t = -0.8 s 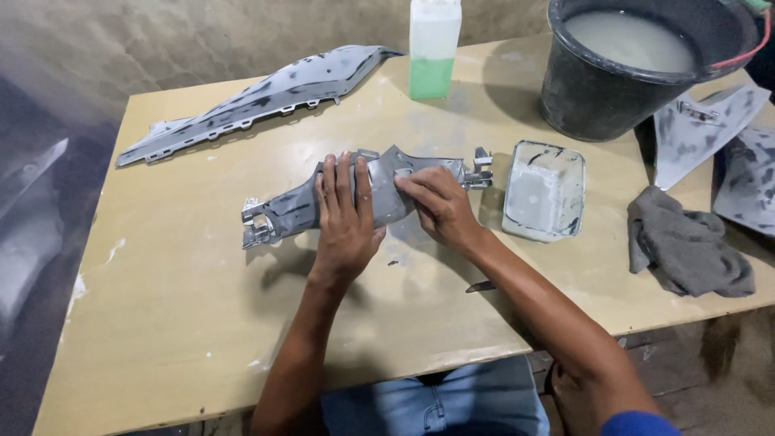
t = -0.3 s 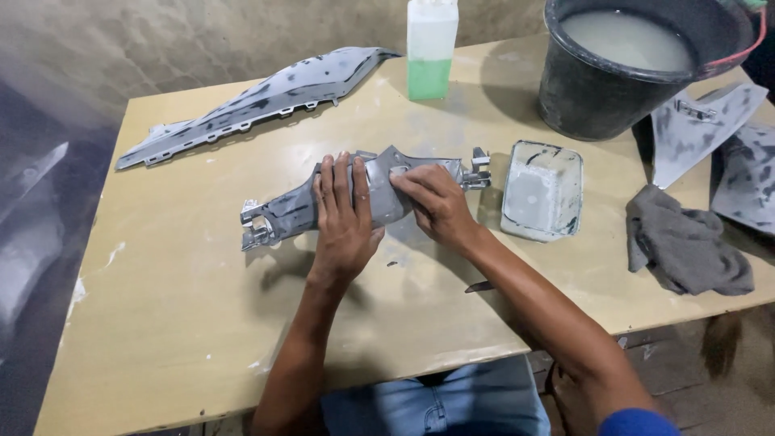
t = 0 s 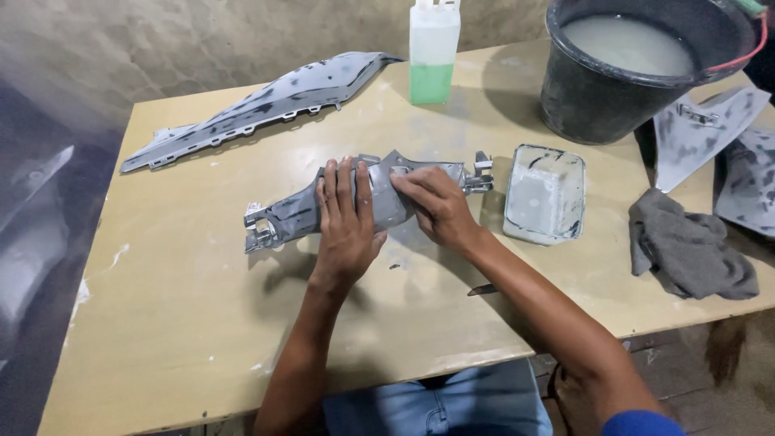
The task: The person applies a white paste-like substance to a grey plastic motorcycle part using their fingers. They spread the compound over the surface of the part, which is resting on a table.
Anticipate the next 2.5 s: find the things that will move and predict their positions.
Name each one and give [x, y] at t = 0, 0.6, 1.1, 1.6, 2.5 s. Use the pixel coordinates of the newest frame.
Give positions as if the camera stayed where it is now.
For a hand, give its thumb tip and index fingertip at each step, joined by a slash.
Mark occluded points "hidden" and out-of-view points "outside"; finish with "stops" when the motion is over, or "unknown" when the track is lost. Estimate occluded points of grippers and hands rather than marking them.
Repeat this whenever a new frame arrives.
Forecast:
small piece of grey sandpaper: [400, 172] [403, 175] [404, 170] [404, 167] [418, 170]
right hand: [408, 190]/[390, 182] [411, 191]/[395, 183] [413, 186]/[398, 177] [415, 184]/[398, 172] [431, 197]/[412, 173]

